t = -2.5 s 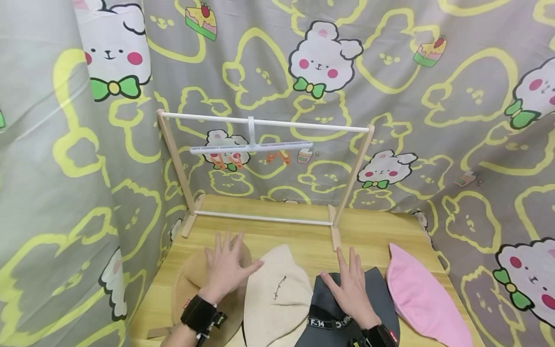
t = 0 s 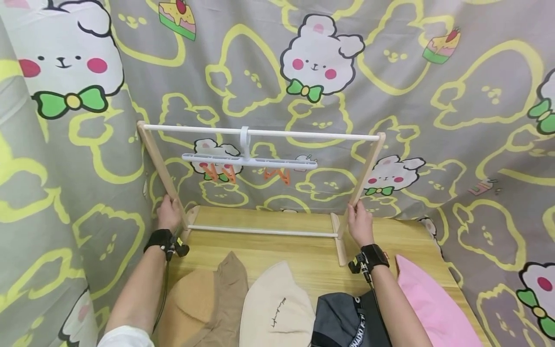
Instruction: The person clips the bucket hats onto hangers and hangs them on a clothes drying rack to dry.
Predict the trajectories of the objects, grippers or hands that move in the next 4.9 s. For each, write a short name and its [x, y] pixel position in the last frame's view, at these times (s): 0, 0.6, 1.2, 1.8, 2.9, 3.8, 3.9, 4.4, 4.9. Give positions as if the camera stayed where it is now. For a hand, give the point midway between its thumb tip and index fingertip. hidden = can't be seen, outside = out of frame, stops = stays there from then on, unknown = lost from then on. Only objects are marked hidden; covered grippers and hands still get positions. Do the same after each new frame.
wooden drying rack with white rails: [262, 133] [283, 134] [302, 136] [318, 136] [334, 138] stops
pale blue hanger with orange clips: [247, 161] [267, 163] [284, 165] [299, 166] [313, 164] stops
brown bucket hat: [208, 304] [208, 304] [208, 304] [208, 304] [208, 304] [208, 304] [219, 305] stops
left hand: [173, 200] [189, 200] [204, 201] [216, 203] [231, 206] [222, 270] [220, 275] [218, 284] [217, 282]
right hand: [352, 205] [369, 209] [386, 210] [400, 212] [418, 206] [353, 185] [348, 186] [339, 194] [342, 195]

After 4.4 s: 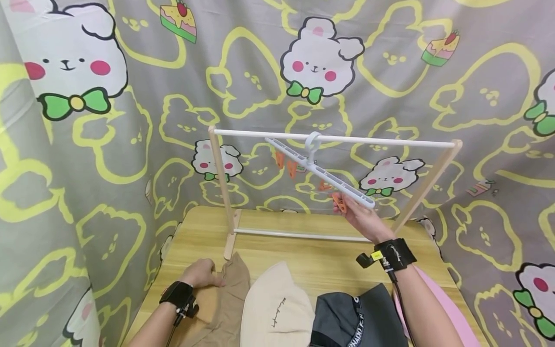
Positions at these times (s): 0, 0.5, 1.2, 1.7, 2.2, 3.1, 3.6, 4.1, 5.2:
brown bucket hat: [219, 306] [219, 305] [217, 301] [226, 292] [250, 280] [287, 278] [294, 266] [298, 264] [309, 264]
left hand: [218, 283] [217, 281] [220, 272] [223, 257] [252, 246] [297, 242] [308, 235] [311, 229] [319, 222]
right hand: [338, 194] [341, 196] [342, 193] [341, 193] [336, 196] [331, 196] [328, 196] stops

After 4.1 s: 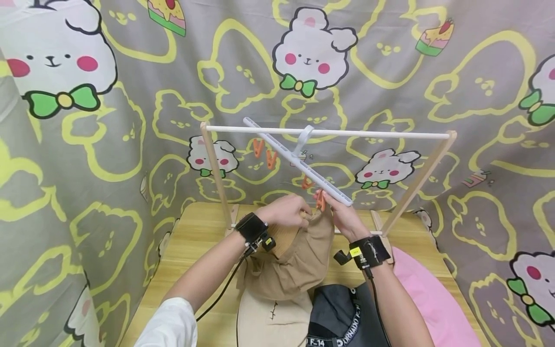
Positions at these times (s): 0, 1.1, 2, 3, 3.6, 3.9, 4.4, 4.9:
pale blue hanger with orange clips: [297, 160] [297, 159] [298, 158] [307, 156] stops
brown bucket hat: [292, 257] [304, 257] [315, 252] [330, 247] [323, 238] stops
cream bucket hat: [274, 319] [274, 319] [274, 319] [274, 319] [274, 319] [274, 319] [274, 319] [259, 317]
left hand: [306, 223] [314, 215] [321, 209] [337, 207] [318, 194] [312, 179] [321, 175] [324, 178]
right hand: [321, 192] [320, 191] [322, 192] [345, 191] [342, 227] [304, 261] [287, 279] [283, 275]

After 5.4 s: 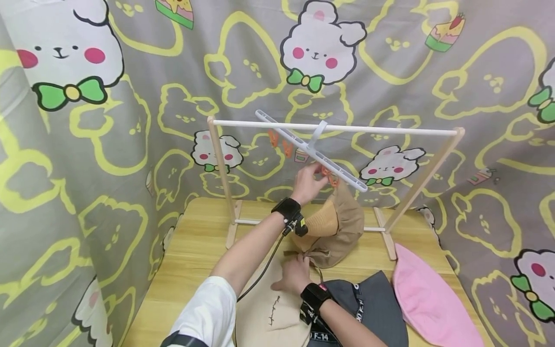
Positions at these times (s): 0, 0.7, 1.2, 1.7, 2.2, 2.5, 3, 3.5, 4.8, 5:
cream bucket hat: [272, 304] [271, 305] [267, 296] [266, 271] [274, 253] [286, 248] [299, 247] [300, 240] [300, 216] [301, 214]
left hand: [332, 173] [329, 178] [326, 179] [318, 176] [315, 175] stops
right hand: [278, 285] [274, 268] [282, 246] [280, 231] [297, 217] [306, 210] [313, 205] [317, 199] [315, 191] [324, 198]

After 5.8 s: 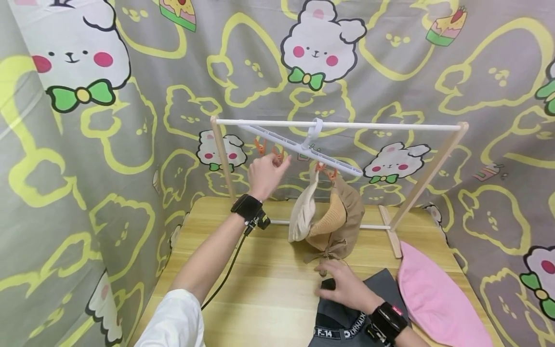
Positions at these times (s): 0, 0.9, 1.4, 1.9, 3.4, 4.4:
dark gray bucket hat with lettered strap: [356, 314] [360, 310] [345, 312] [319, 303] [316, 260] [306, 245]
left hand: [286, 164] [284, 157] [284, 158] [289, 162] [298, 166] [298, 166]
right hand: [315, 283] [323, 341] [317, 321] [307, 287] [305, 214] [299, 194]

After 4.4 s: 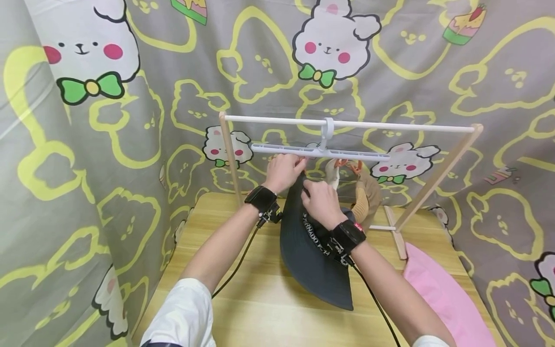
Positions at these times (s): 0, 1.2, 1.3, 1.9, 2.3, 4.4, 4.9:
dark gray bucket hat with lettered strap: [314, 245] [312, 243] [312, 241] [303, 233] [297, 220] stops
left hand: [306, 164] [304, 166] [304, 166] [302, 168] [293, 166] [285, 152] [285, 151]
right hand: [307, 193] [307, 187] [307, 188] [310, 202] [354, 218] unknown

